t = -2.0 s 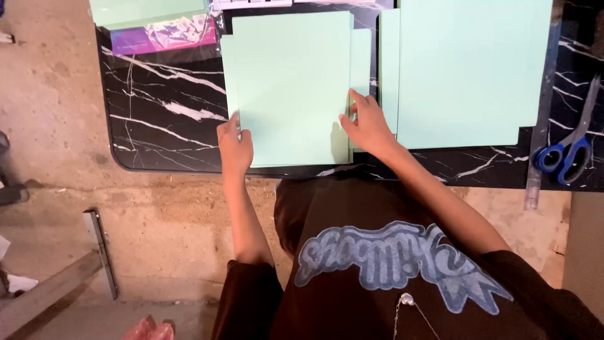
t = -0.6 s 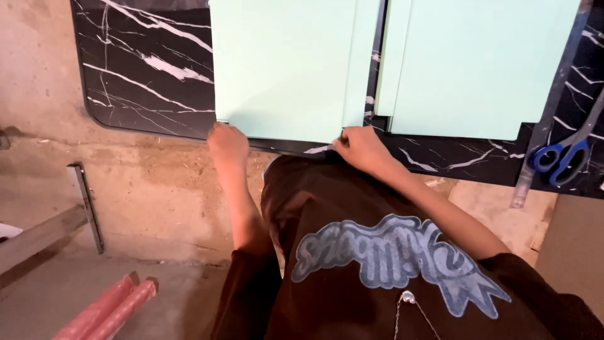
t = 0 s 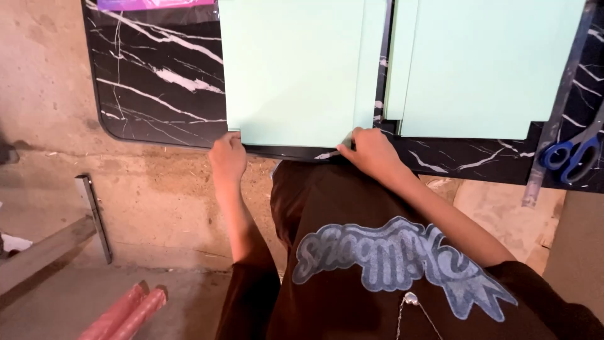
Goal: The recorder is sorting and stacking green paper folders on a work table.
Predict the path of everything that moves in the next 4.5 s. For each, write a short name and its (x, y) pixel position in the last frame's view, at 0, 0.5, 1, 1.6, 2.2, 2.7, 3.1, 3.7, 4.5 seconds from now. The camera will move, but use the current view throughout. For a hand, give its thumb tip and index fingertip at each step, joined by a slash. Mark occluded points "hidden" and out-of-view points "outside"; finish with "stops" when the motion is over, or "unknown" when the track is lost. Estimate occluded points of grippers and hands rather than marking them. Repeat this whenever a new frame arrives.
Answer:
bundle of light green sheets: (477, 52) (477, 52) (485, 40) outside (592, 52) (384, 51) (432, 64) (522, 88) (300, 79)
left hand: (233, 136)/(239, 134) (339, 77)/(342, 63) (458, 33)/(416, 13) (524, 15)/outside (418, 72)/(414, 49) (321, 72)/(301, 62) (291, 52)/(287, 44) (430, 66)/(429, 49) (233, 75)/(224, 65)
right hand: (339, 145)/(359, 143) (522, 90)/(524, 97) (505, 74)/(552, 66) outside (557, 80)/(546, 72) (439, 109)/(435, 126) (551, 138)/(562, 78) (540, 123)/(556, 111) (364, 87)/(367, 79)

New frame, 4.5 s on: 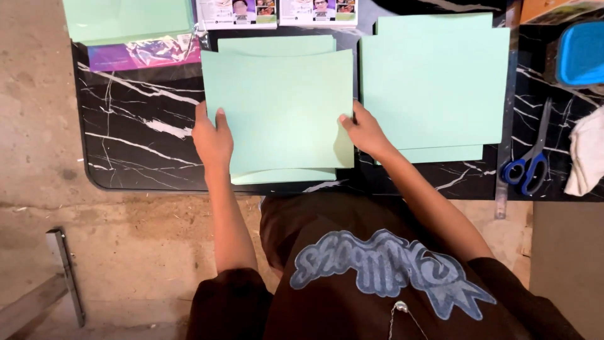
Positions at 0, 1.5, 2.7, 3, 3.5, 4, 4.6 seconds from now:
left hand: (219, 111)/(210, 103) (218, 118)/(196, 104) (290, 177)/(248, 138) (259, 147)/(200, 127) (210, 112)/(214, 118) (275, 95)/(269, 81) (398, 78)/(361, 56)
right hand: (341, 116)/(343, 109) (339, 121)/(350, 99) (329, 79)/(334, 44) (336, 78)/(351, 44) (332, 151)/(351, 135) (410, 133)/(404, 115) (490, 99)/(496, 95)

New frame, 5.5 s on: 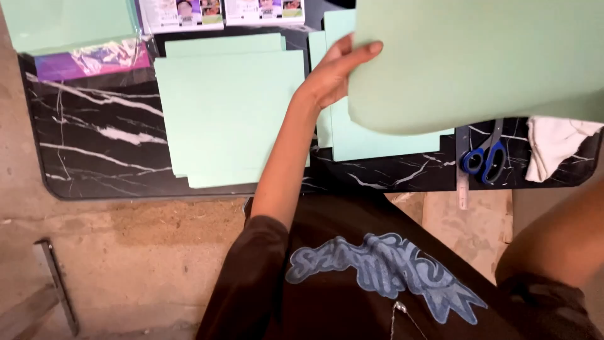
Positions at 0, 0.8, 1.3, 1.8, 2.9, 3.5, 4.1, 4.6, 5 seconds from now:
bundle of light green sheets: (481, 52) (410, 106) (347, 106) (204, 131) (238, 107) (239, 115) (241, 108) (235, 106) (234, 105)
left hand: (377, 48)/(373, 32) (334, 95)/(327, 86) (265, 124)/(233, 55) (140, 88)/(124, 78) (199, 114)/(163, 102) (215, 140)/(192, 126) (216, 140)/(192, 126) (211, 138)/(187, 129) (208, 137)/(185, 126)
right hand: (497, 89)/(535, 61) (439, 115)/(446, 105) (469, 62)/(472, 74) unknown

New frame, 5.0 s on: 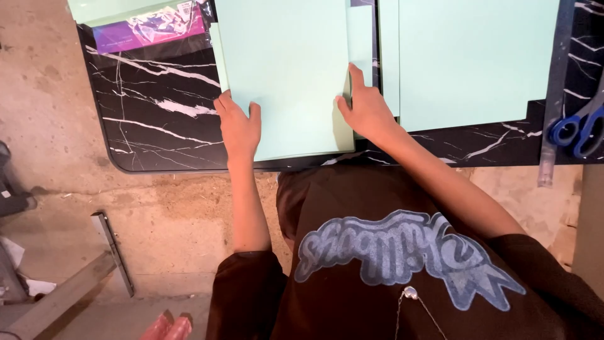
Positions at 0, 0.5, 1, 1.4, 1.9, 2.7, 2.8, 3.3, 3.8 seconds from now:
bundle of light green sheets: (285, 70) (288, 72) (286, 74) (287, 76) (300, 82) stops
bundle of light green sheets: (470, 43) (470, 43) (470, 43) (470, 43) (483, 45) (535, 36) (573, 25) (601, 23) (396, 59)
left hand: (254, 105)/(232, 93) (258, 105)/(225, 85) (265, 100)/(224, 91) (268, 98)/(221, 91) (425, 51)/(392, 32) (459, 55)/(453, 27) (475, 49)/(469, 22) (452, 56)/(457, 36) (350, 101)/(347, 101)
right hand: (339, 98)/(355, 64) (338, 97)/(355, 71) (337, 96)/(355, 66) (340, 95)/(360, 60) (513, 62)/(553, 47) (549, 57)/(559, 40) (596, 42)/outside (585, 57)/outside outside

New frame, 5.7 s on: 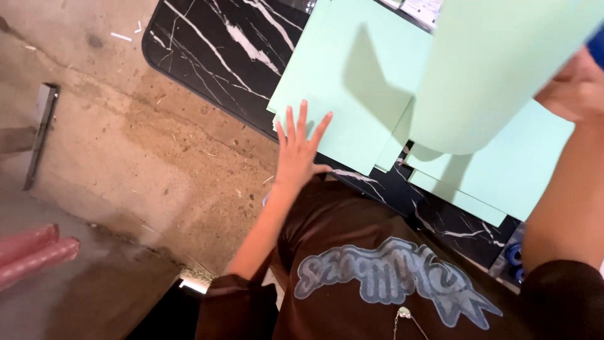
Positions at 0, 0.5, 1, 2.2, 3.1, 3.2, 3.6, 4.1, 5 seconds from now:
bundle of light green sheets: (500, 61) hidden hidden (392, 80) (376, 82) (375, 81) (377, 78) (387, 77) (394, 85)
left hand: (333, 172)/(331, 112) (322, 158)/(336, 108) (376, 194)/(382, 119) (311, 49)/(305, 40) (310, 48)/(300, 24) (309, 48)/(296, 23) (307, 44)/(298, 46) (320, 59)/(298, 34) (302, 137)/(318, 159)

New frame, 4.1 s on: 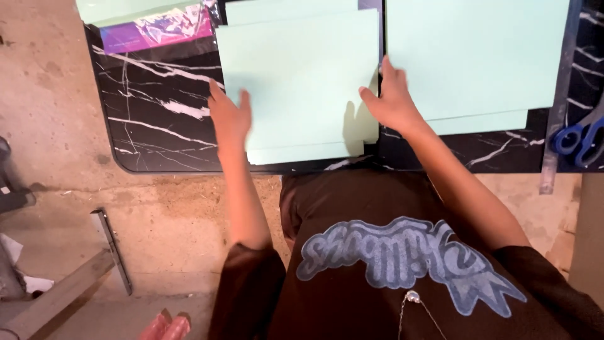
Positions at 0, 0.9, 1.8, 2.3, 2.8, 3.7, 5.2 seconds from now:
left hand: (245, 94)/(217, 84) (271, 166)/(302, 173) (257, 160)/(261, 162) (259, 160)/(260, 165) (270, 164)/(258, 163) (265, 153)/(253, 162) (257, 155)/(238, 160)
right hand: (365, 88)/(380, 61) (323, 18)/(318, 9) (381, 160)/(383, 155) (370, 166)/(368, 166) (370, 162)/(365, 163) (364, 159)/(367, 158) (369, 155)/(375, 152)

